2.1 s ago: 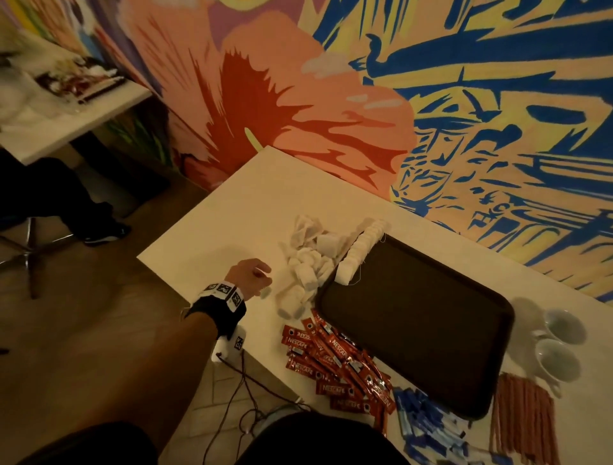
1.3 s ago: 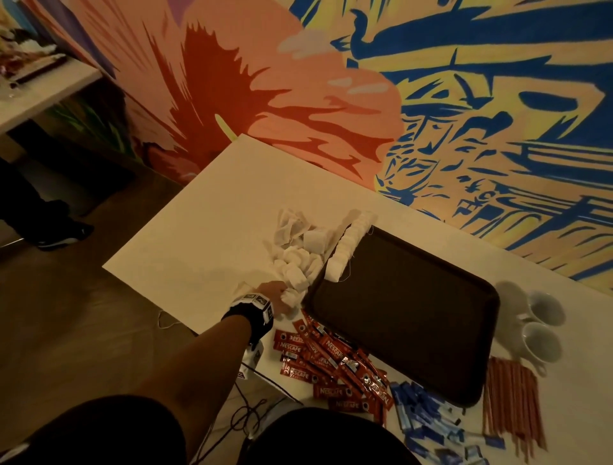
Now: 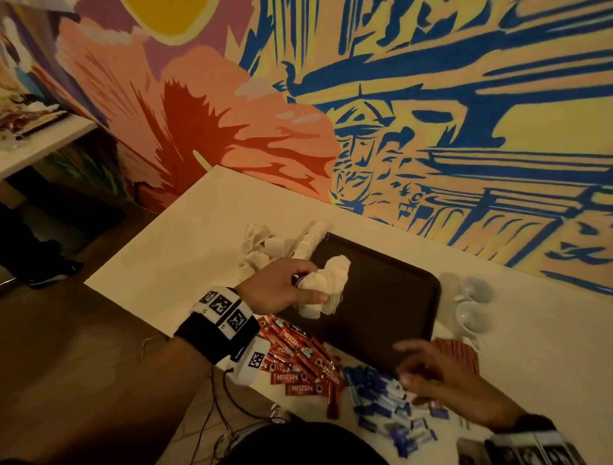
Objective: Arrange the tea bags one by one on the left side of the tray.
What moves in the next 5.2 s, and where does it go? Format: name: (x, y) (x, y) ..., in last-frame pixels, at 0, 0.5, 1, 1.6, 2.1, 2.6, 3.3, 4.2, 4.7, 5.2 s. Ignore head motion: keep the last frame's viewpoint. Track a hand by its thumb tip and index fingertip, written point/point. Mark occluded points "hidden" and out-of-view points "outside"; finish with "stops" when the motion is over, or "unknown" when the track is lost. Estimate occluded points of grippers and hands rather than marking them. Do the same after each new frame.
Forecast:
bunch of white tea bags: hidden (380, 303) (379, 278) (344, 255) (328, 247) (350, 249) (357, 254) (343, 246) (345, 259) (340, 267)
white tea bag: hidden hidden hidden hidden hidden (316, 234) (323, 255) (314, 258) (289, 260) (284, 278)

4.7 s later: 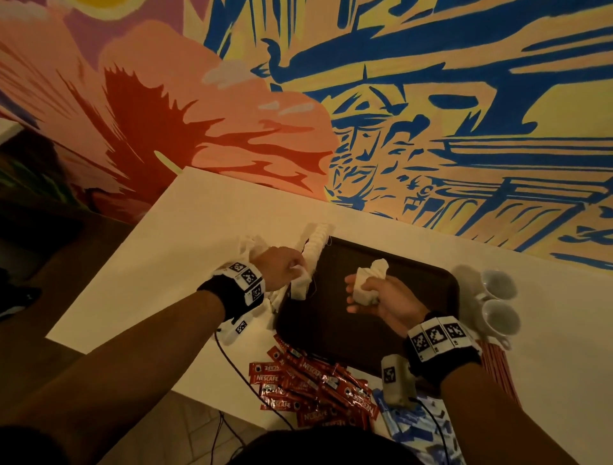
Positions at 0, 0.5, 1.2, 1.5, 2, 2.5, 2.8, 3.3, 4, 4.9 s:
bunch of white tea bags: (369, 282) (363, 290) (363, 293) (363, 293) (378, 278) (438, 305) (455, 322) (441, 323) (377, 306) (361, 298)
white tea bag: (300, 286) (291, 300) (295, 293) (296, 291) hidden hidden hidden hidden hidden hidden
white tea bag: hidden hidden hidden hidden hidden (395, 304) (406, 333) (381, 345) (276, 292) (296, 298)
left hand: (301, 269)/(304, 271) (284, 284)/(298, 287) (297, 322)/(293, 320) (298, 313)/(295, 309) (333, 278)/(334, 271) (395, 319)/(390, 314) (414, 344)/(406, 347) (390, 359)/(389, 355) (285, 301)/(276, 303) (294, 287)/(297, 283)
right hand: (361, 284)/(346, 282) (355, 292)/(343, 288) (353, 294)/(342, 289) (352, 297)/(342, 288) (363, 278)/(363, 266) (400, 299)/(397, 293) (414, 324)/(409, 320) (407, 320)/(399, 318) (366, 302)/(354, 299) (350, 295)/(342, 292)

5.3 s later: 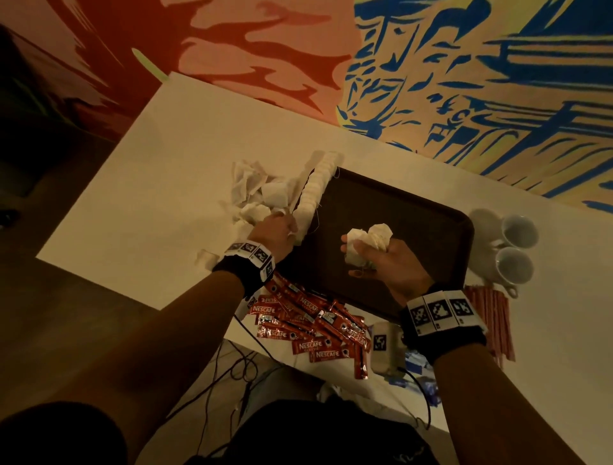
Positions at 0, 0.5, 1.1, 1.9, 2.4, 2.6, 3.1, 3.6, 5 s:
bunch of white tea bags: (367, 244) (364, 238) (388, 238) (406, 272) (422, 259) (420, 245) (398, 210) (391, 214) (420, 227)
white tea bag: hidden hidden (353, 241) (369, 271) (359, 276) (354, 258) (295, 225) (292, 243) hidden
left hand: (290, 233)/(293, 228) (298, 251)/(298, 239) (348, 260)/(346, 248) (370, 284)/(372, 280) (363, 279)/(365, 271) (358, 256)/(359, 261) (291, 223)/(288, 222) (290, 239)/(287, 236) (395, 230)/(392, 221)
right hand: (356, 241)/(348, 238) (354, 238)/(347, 232) (355, 245)/(354, 238) (370, 293)/(370, 281) (407, 271)/(387, 264) (409, 252)/(393, 239) (382, 210)/(378, 197) (380, 215)/(374, 201) (408, 231)/(402, 216)

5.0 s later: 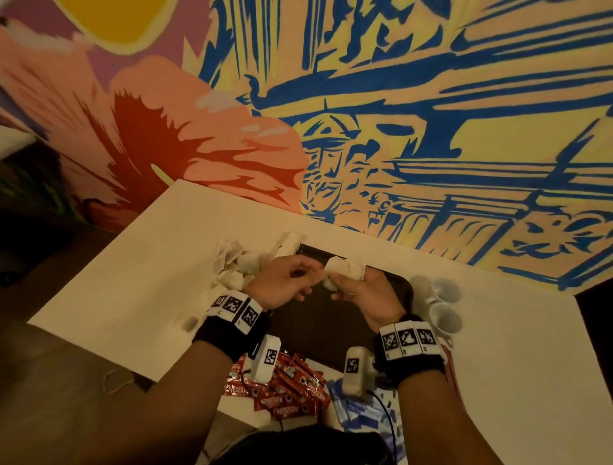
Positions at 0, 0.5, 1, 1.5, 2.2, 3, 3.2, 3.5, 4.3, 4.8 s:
bunch of white tea bags: (343, 272) (383, 282) (410, 284) (400, 272) (333, 279) (316, 288) (316, 288) (314, 285) (321, 288) (341, 321)
white tea bag: hidden hidden (374, 301) (331, 279) (256, 290) (258, 307) (258, 306) hidden hidden hidden
left hand: (321, 272)/(322, 268) (368, 290)/(365, 292) (380, 308)/(376, 311) (340, 283)/(324, 287) (261, 294)/(253, 293) (249, 303)/(253, 302) (253, 296)/(254, 295) (256, 299)/(257, 297) (285, 305)/(285, 299) (330, 335)/(327, 328)
right hand: (333, 275)/(331, 266) (371, 274)/(363, 284) (389, 276)/(388, 296) (385, 262)/(373, 270) (331, 285)/(318, 280) (311, 286)/(303, 287) (311, 285)/(303, 287) (312, 286)/(299, 284) (316, 290)/(311, 281) (330, 324)/(325, 318)

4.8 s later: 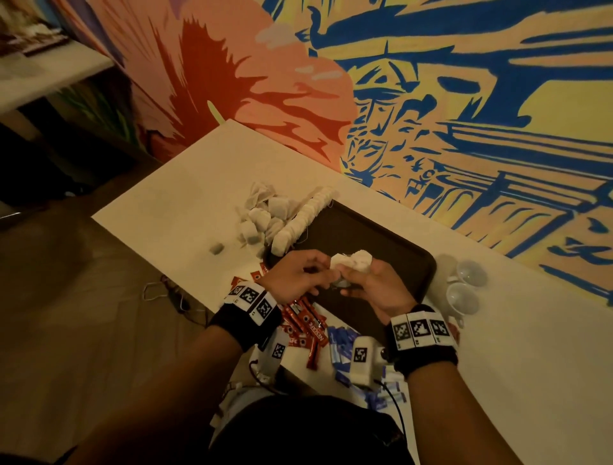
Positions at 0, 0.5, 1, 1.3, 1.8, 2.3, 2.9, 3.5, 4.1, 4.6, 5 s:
white tea bag: hidden (342, 284) (361, 271) (354, 267) (328, 216) (314, 202) (269, 224) (278, 255) stops
white tea bag: hidden (384, 270) (403, 271) (404, 260) (379, 238) (353, 201) (341, 213) (338, 230) (326, 225) (339, 220) (356, 240)
left hand: (337, 273)/(336, 268) (339, 288)/(337, 281) (363, 281)/(362, 272) (354, 276)/(356, 282) (328, 224)/(330, 227) (314, 208)/(309, 212) (268, 222)/(263, 227) (274, 247)/(279, 244) (273, 238)/(279, 225) (334, 199)/(335, 208) (354, 234)/(355, 230)
right hand: (339, 266)/(336, 260) (361, 268)/(356, 269) (383, 256)/(368, 266) (397, 240)/(386, 260) (383, 206)/(366, 215) (334, 182)/(329, 192) (331, 219)/(333, 213) (328, 229)/(335, 224) (323, 234)/(327, 223) (341, 233)/(347, 221) (353, 251)/(353, 246)

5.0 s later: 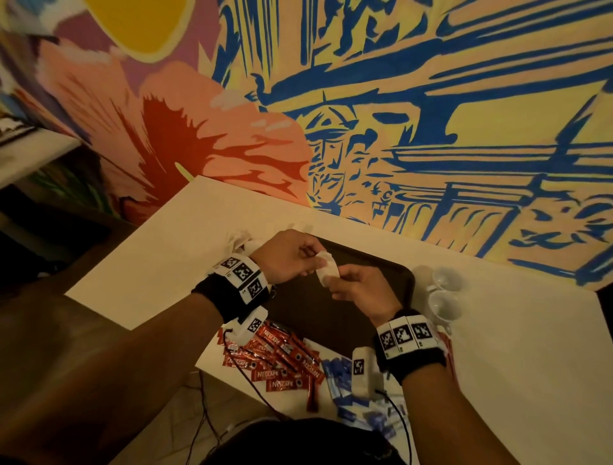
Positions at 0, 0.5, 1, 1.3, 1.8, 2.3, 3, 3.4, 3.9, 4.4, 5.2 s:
white tea bag: (327, 268) hidden hidden hidden hidden (310, 233) stops

